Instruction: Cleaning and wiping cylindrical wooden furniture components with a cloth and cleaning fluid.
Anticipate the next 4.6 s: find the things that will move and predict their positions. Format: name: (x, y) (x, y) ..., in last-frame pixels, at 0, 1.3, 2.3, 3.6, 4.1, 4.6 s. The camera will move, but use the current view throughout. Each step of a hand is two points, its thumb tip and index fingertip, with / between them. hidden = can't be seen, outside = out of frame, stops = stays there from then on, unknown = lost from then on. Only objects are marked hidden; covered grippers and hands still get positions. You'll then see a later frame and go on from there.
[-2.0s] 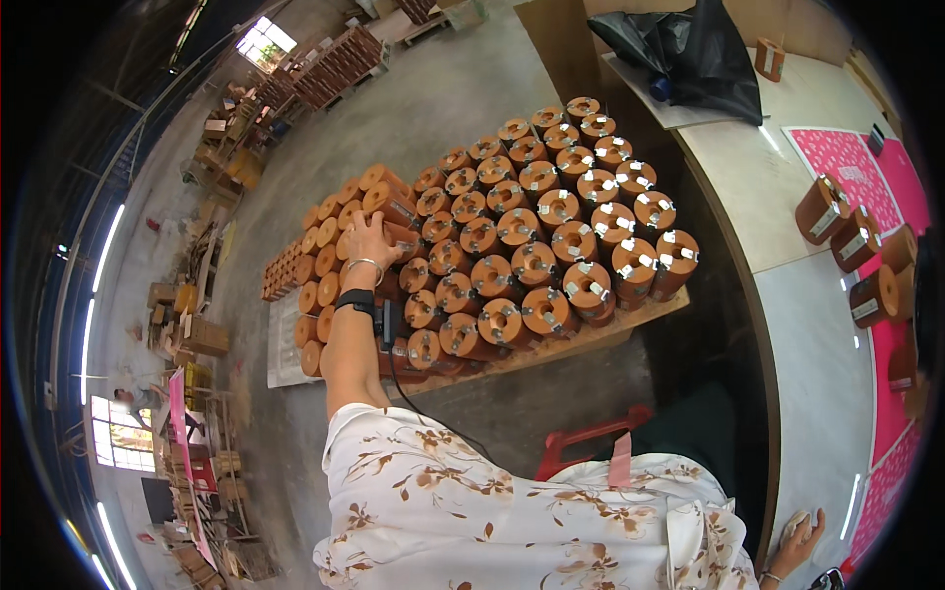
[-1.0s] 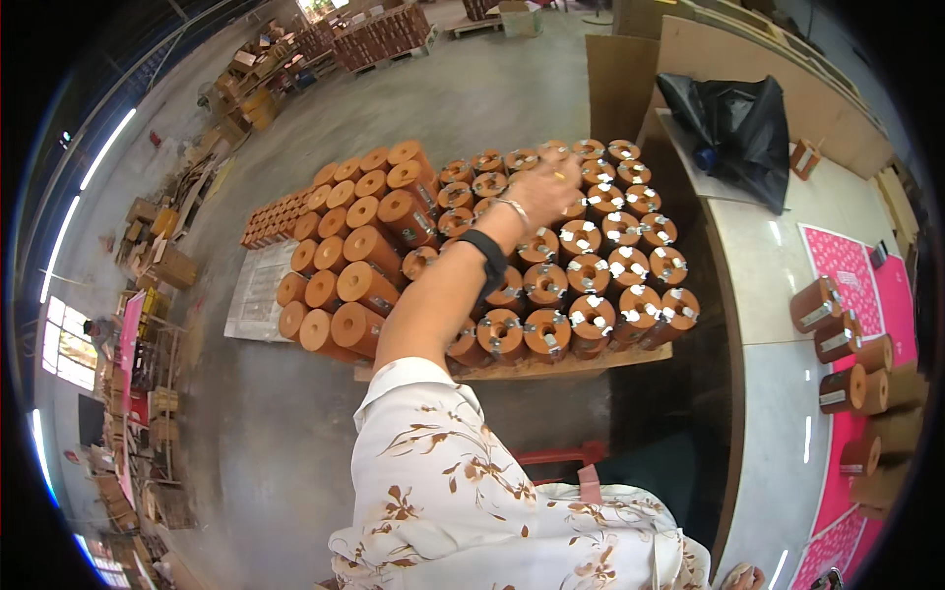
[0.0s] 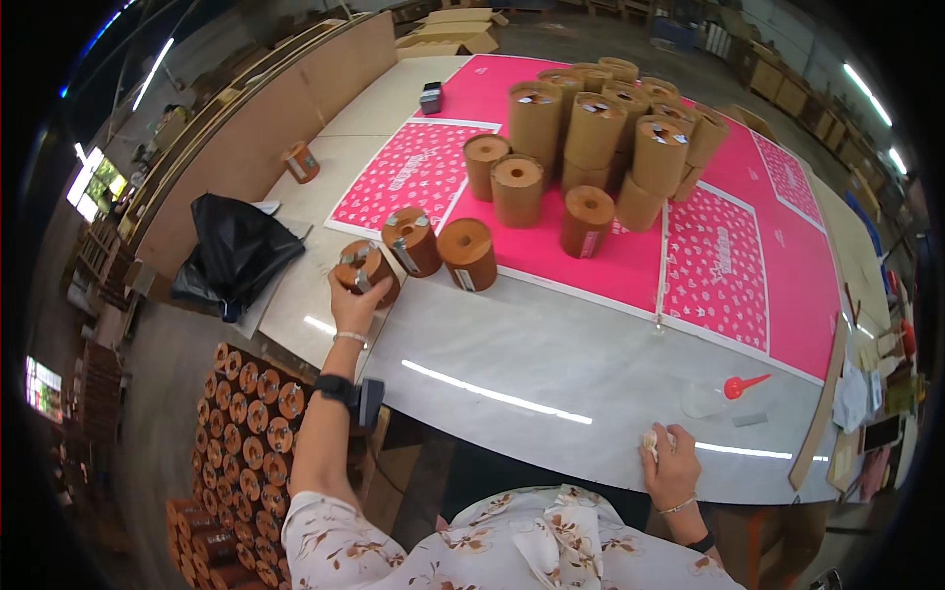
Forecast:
brown wooden cylinder with metal brackets: (366, 273) (572, 398) (578, 395) (577, 383) (571, 398) (583, 388)
small off-white cloth: (650, 444) (580, 363) (611, 406) (548, 408) (595, 375) (650, 424)
left hand: (389, 279)/(352, 262) (585, 428)/(562, 368) (591, 428)/(565, 366) (581, 426)/(565, 370) (585, 429)/(559, 367) (581, 421)/(559, 358)
right hand: (645, 451)/(660, 425) (590, 365)/(581, 351) (615, 408)/(610, 395) (565, 417)/(557, 405) (614, 376)/(611, 358) (653, 425)/(652, 409)

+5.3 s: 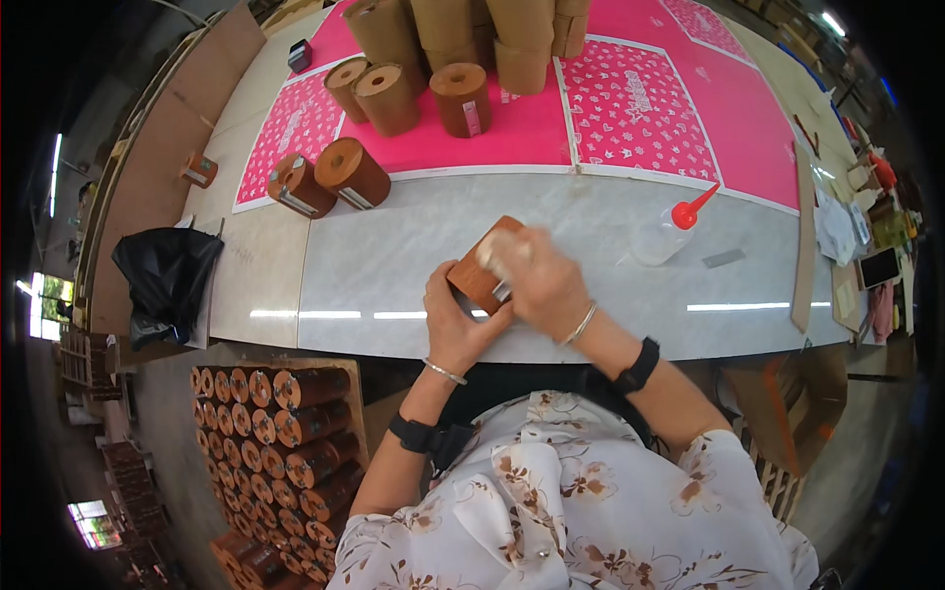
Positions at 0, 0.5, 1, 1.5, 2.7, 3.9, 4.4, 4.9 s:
brown wooden cylinder with metal brackets: (489, 265) (511, 267) (500, 256) (508, 261) (513, 276) (535, 268) (526, 270) (536, 286)
small off-white cloth: (499, 251) (493, 268) (502, 259) (542, 214) (521, 250) (494, 289) (506, 277) (556, 230)
left hand: (515, 307)/(455, 262) (521, 309)/(472, 268) (516, 306)/(456, 252) (519, 308)/(464, 257) (529, 321)/(476, 267) (524, 325)/(486, 275) (521, 323)/(482, 271) (537, 332)/(493, 279)
right hand: (512, 259)/(502, 243) (488, 293)/(480, 276) (505, 266)/(500, 250) (527, 225)/(524, 221) (524, 259)/(516, 243) (498, 283)/(502, 274) (505, 280)/(510, 272) (539, 250)/(544, 244)

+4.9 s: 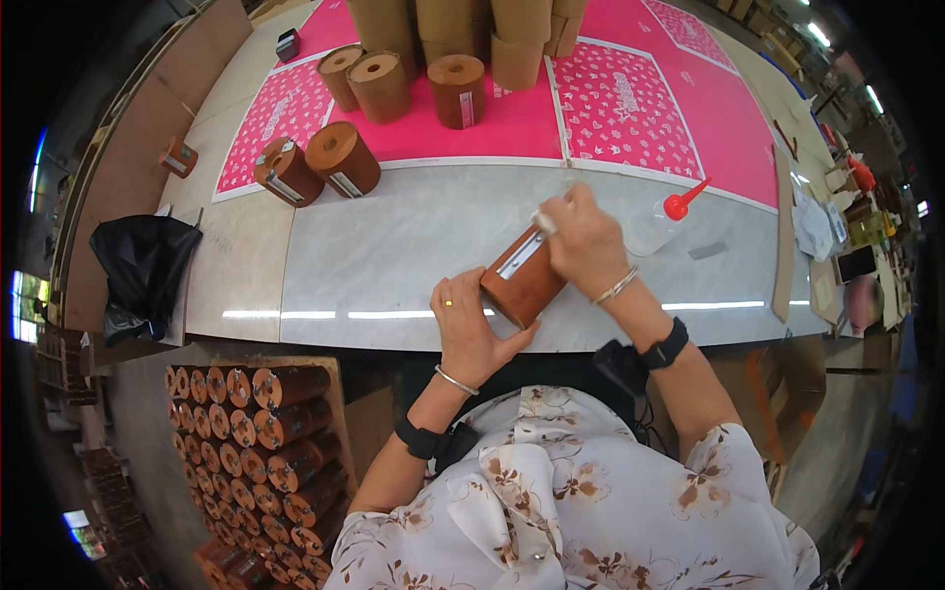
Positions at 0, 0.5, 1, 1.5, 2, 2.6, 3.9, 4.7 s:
brown wooden cylinder with metal brackets: (526, 276) (530, 276) (526, 257) (545, 261) (539, 260) (534, 259) (269, 579) hidden
small off-white cloth: (548, 220) (577, 230) (542, 264) (517, 287) (500, 283) (592, 275) hidden (617, 301)
left hand: (526, 322)/(485, 269) (524, 321)/(482, 257) (550, 297)/(511, 226) (551, 306)/(519, 242) (551, 306)/(521, 242) (556, 298)/(517, 236) (267, 565)/outside (213, 461)/(188, 460)
right hand: (531, 239)/(535, 233) (571, 226)/(573, 219) (555, 278)/(544, 250) (523, 290)/(518, 276) (515, 287)/(520, 275) (595, 283)/(590, 267) (613, 268)/(621, 255) (623, 284)/(621, 271)

